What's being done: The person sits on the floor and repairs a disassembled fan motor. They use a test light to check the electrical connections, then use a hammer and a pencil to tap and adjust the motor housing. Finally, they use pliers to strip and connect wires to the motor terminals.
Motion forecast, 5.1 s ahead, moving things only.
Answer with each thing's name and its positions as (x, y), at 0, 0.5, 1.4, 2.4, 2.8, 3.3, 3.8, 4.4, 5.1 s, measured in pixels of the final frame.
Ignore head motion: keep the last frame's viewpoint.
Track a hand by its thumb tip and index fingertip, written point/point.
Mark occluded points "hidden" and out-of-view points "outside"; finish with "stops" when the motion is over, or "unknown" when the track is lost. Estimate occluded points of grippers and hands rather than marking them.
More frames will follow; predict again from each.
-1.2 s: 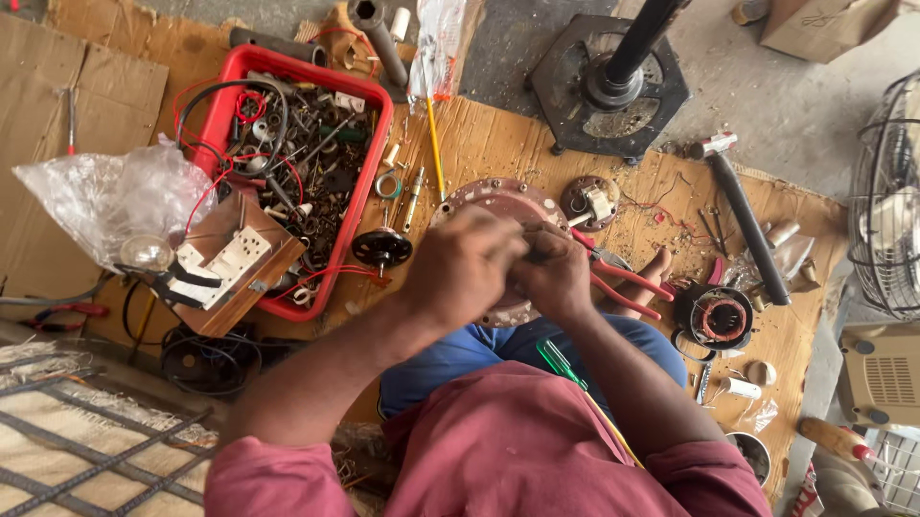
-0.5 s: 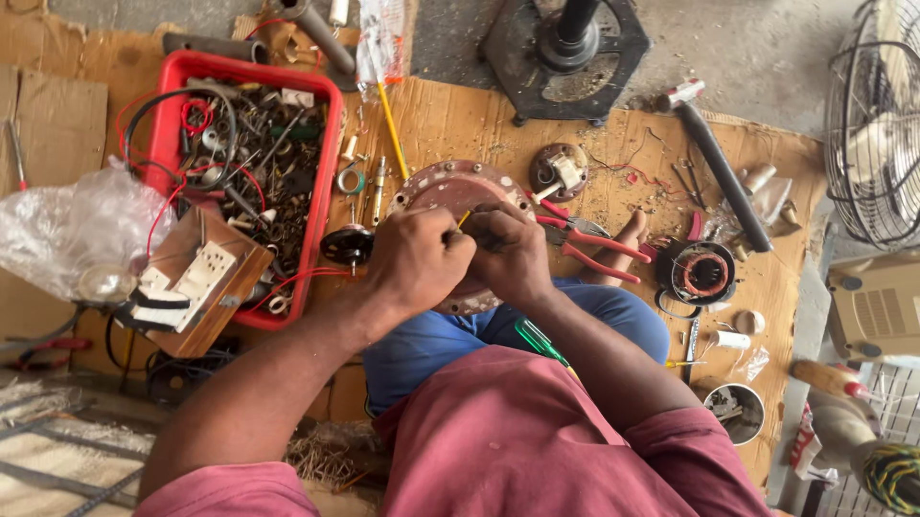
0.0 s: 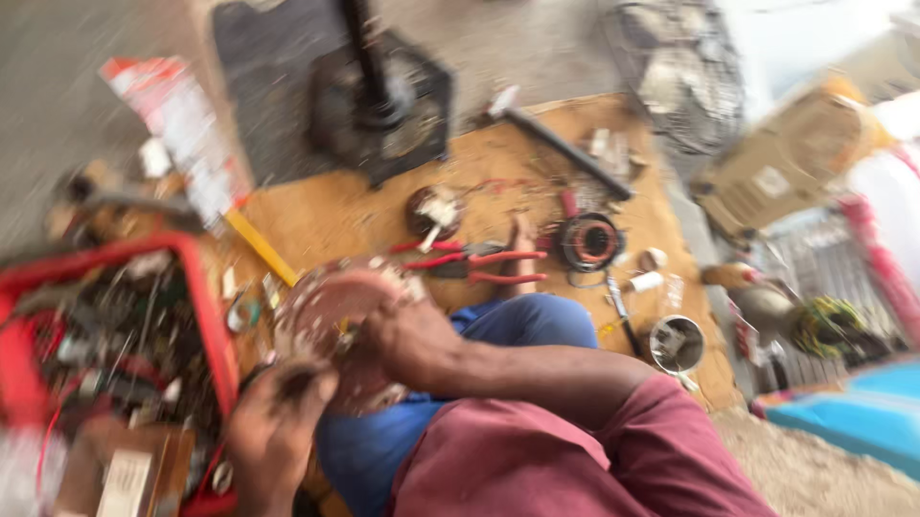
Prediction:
thin red motor lead wire: hidden hidden (388, 343) (355, 298) (378, 356) (372, 356) (369, 360) (372, 363) (374, 320)
left hand: (327, 372)/(321, 351) (323, 354)/(326, 337) (335, 336)/(336, 336) (340, 329)/(340, 324) (346, 336)/(344, 329) (341, 339)/(341, 334) (341, 342)/(342, 336) (341, 346)/(343, 341) (375, 333)/(376, 317)
right hand: (379, 342)/(356, 322) (357, 357)/(356, 351) (464, 346)/(458, 347) (375, 305)/(372, 294) (393, 350)/(392, 347) (386, 353)/(389, 346) (385, 349)/(381, 342) (384, 353)/(379, 333) (391, 315)/(387, 311)

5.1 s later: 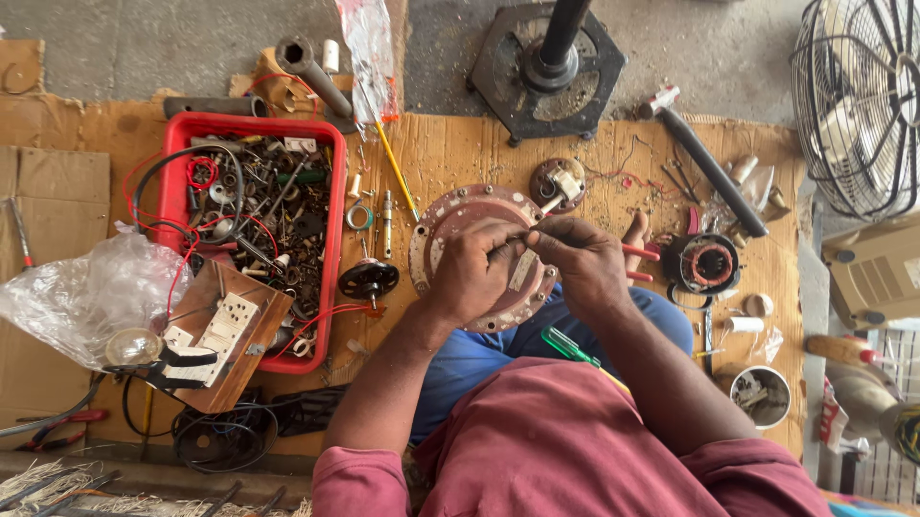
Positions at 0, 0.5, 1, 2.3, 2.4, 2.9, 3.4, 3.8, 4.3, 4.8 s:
thin red motor lead wire: (519, 237) hidden hidden hidden hidden hidden (508, 245) (505, 241) (502, 234) (501, 267)
left hand: (518, 247)/(524, 234) (510, 236)/(509, 223) (511, 234)/(519, 233) (506, 234)/(507, 235) (503, 233)/(506, 233) (506, 234)/(510, 241) (491, 242)/(484, 237) (496, 239)/(494, 231) (488, 242)/(486, 239) (485, 247)/(483, 244)
right hand: (535, 238)/(530, 235) (513, 237)/(519, 234) (508, 233)/(509, 218) (499, 218)/(517, 212) (498, 224)/(502, 211) (500, 224)/(531, 229) (510, 269)/(503, 243) (521, 237)/(517, 232) (509, 223)/(510, 213) (515, 260)/(511, 248)

